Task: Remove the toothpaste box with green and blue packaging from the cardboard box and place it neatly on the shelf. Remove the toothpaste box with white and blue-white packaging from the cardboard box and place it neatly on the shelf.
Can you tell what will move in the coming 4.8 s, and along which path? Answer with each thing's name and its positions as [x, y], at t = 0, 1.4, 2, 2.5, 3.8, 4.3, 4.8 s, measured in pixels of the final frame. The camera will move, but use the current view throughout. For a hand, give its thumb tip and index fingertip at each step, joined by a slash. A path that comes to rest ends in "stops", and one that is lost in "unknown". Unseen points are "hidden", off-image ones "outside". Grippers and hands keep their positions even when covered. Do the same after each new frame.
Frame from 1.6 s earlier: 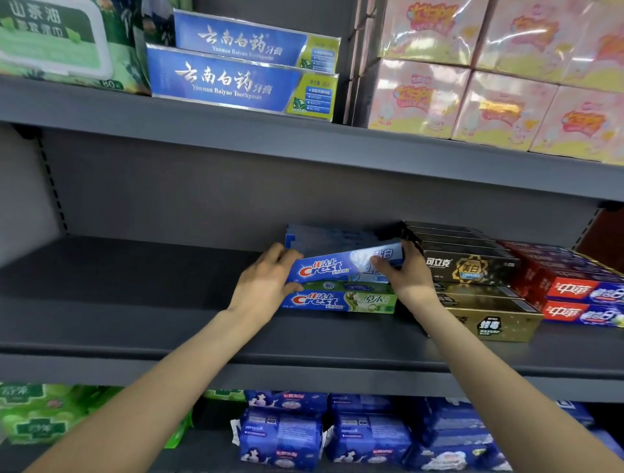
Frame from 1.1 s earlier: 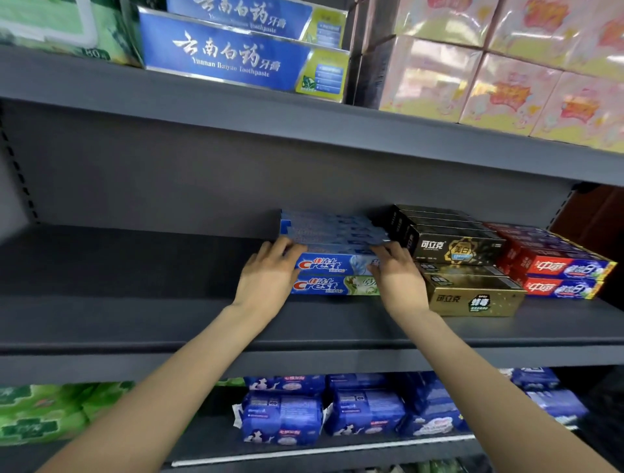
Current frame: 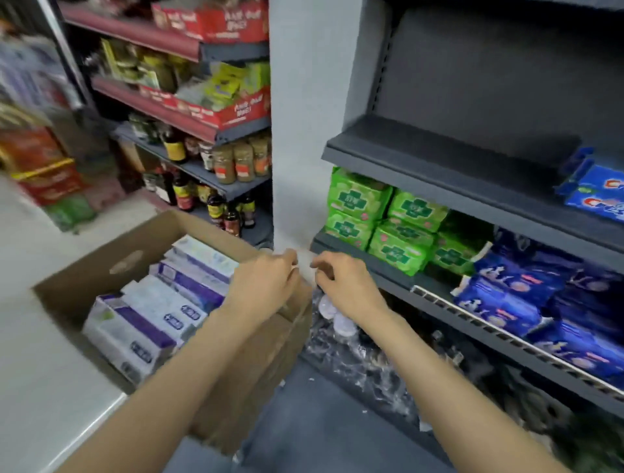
white and purple toothpaste box: [190, 283] [196, 263] [288, 220] [514, 206] [561, 99] [540, 133] [525, 146]
white and purple toothpaste box: [171, 300] [167, 287] [252, 215] [475, 181] [486, 104] [495, 111] [501, 118]
left hand: [298, 264]/[293, 260] [168, 291]/[175, 275] [268, 225]/[267, 227] [468, 205]/[465, 175] [500, 101]/[490, 112] [509, 107]/[501, 118] [515, 112]/[507, 124]
right hand: [318, 268]/[309, 262] [216, 300]/[221, 293] [289, 259]/[295, 240] [500, 210]/[498, 210] [561, 100]/[603, 89] [555, 135]/[599, 113] [565, 147]/[565, 136]

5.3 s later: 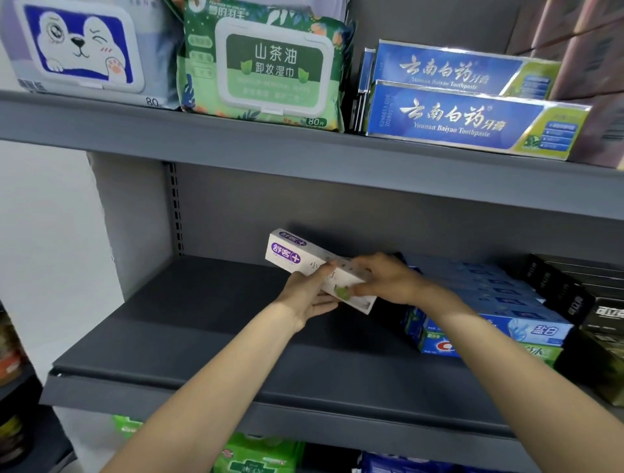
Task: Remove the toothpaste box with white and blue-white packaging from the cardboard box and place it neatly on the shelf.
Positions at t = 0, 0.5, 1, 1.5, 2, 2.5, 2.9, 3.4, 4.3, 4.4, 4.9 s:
white and purple toothpaste box: [321, 271] [343, 278] [338, 279] [345, 276] stops
left hand: [337, 262]/[335, 270] [311, 275]/[312, 269] [308, 279]/[304, 258] [249, 367]/[249, 357] outside outside outside unknown
right hand: [346, 293]/[342, 275] [372, 288]/[369, 267] [354, 280]/[354, 262] [286, 383]/[274, 365] outside outside outside outside outside outside outside/[350, 451]

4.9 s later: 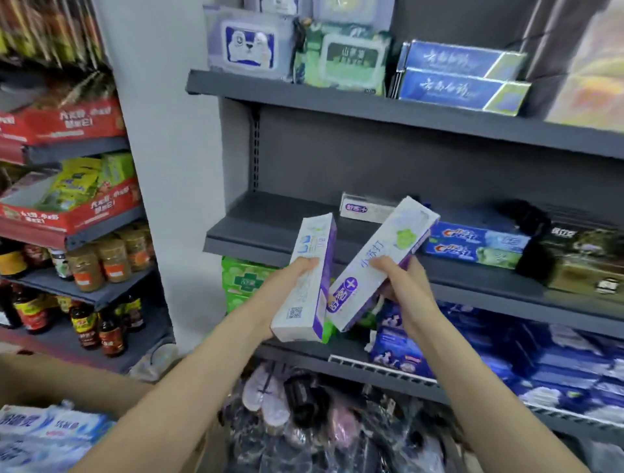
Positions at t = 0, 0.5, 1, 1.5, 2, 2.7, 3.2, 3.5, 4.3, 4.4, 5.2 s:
white and purple toothpaste box: [382, 263] [384, 191] [378, 206] [374, 217] [372, 207] stops
white and purple toothpaste box: [307, 278] [324, 201] [331, 197] [338, 199] [369, 203] [378, 195] [373, 202] [374, 215] stops
left hand: [318, 262]/[328, 274] [331, 189]/[336, 193] [337, 187]/[340, 193] [348, 193]/[343, 196] [344, 215]/[347, 190] [365, 206]/[357, 201] [331, 178]/[341, 191] [344, 198]/[348, 200] [327, 258]/[324, 256] [310, 283]/[307, 281] outside
right hand: [371, 259]/[376, 251] [383, 194]/[401, 188] [389, 209]/[410, 185] [393, 222]/[396, 208] [384, 193]/[380, 193] [387, 186]/[390, 190] [371, 206]/[365, 177] [368, 214]/[358, 198] [352, 262]/[346, 259] [333, 292]/[326, 289] outside

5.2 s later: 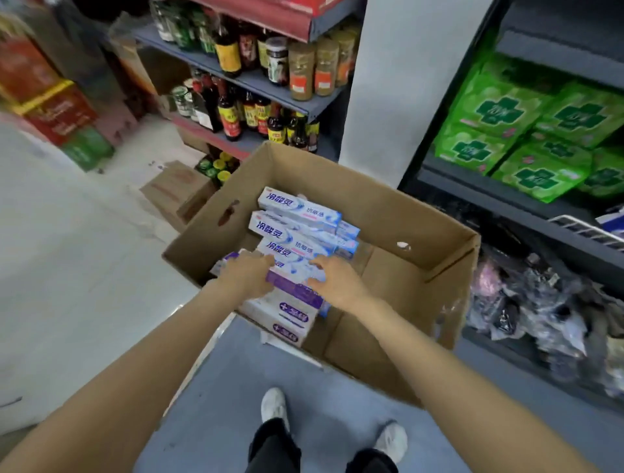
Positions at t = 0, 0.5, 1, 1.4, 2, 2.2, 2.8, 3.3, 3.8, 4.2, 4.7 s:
white and purple toothpaste box: [285, 291] [290, 290] [352, 257] [406, 246] outside outside outside outside outside outside outside
white and purple toothpaste box: hidden [273, 306] [311, 282] [344, 247] [622, 172] outside outside outside outside outside outside
left hand: [271, 281]/[271, 261] [267, 280]/[267, 246] [284, 267]/[315, 237] [334, 251]/[323, 238] outside/[620, 156] outside outside outside outside outside outside
right hand: [307, 279]/[310, 263] [295, 292]/[302, 280] [347, 276]/[351, 274] [409, 260]/[396, 258] outside outside outside outside outside outside outside

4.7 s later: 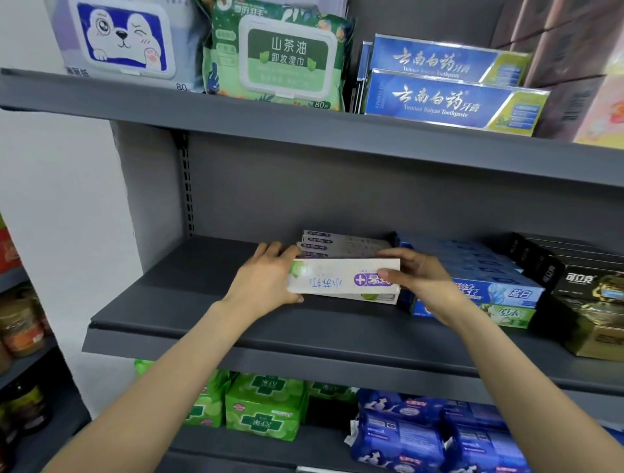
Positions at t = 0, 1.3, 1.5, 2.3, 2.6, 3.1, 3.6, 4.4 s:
white and purple toothpaste box: [344, 276] [346, 290] [345, 294] stops
left hand: [304, 298]/[299, 251] [295, 262]/[300, 258] [291, 270]/[294, 261] outside outside unknown
right hand: [377, 274]/[374, 255] [309, 286]/[298, 258] [309, 289]/[306, 262] outside outside unknown

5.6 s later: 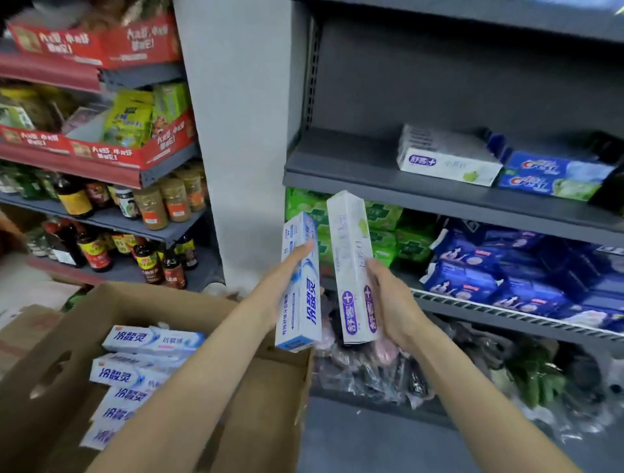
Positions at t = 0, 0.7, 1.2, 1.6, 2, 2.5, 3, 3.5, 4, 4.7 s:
white and purple toothpaste box: [354, 267] [471, 165] [452, 163] [445, 178] [430, 179] stops
white and blue toothpaste box: [299, 283] [429, 176] [425, 144] [432, 140] [438, 117] [411, 116] [382, 86] [362, 116] [354, 122] [376, 122]
left hand: [315, 244]/[316, 268] [457, 185]/[438, 163] [443, 151]/[426, 131] [461, 127]/[443, 133] [415, 106]/[433, 114] [383, 131]/[377, 115] [357, 124]/[348, 121] [338, 128]/[343, 102] [336, 130]/[336, 113] [354, 185]/[359, 178]
right hand: [362, 259]/[348, 270] [479, 160]/[490, 148] [482, 155]/[489, 146] [467, 175]/[475, 153] [433, 127]/[431, 105] [424, 110]/[424, 108] [381, 84]/[382, 71] [360, 120]/[354, 109] [358, 133]/[347, 114] [382, 180]/[369, 165]

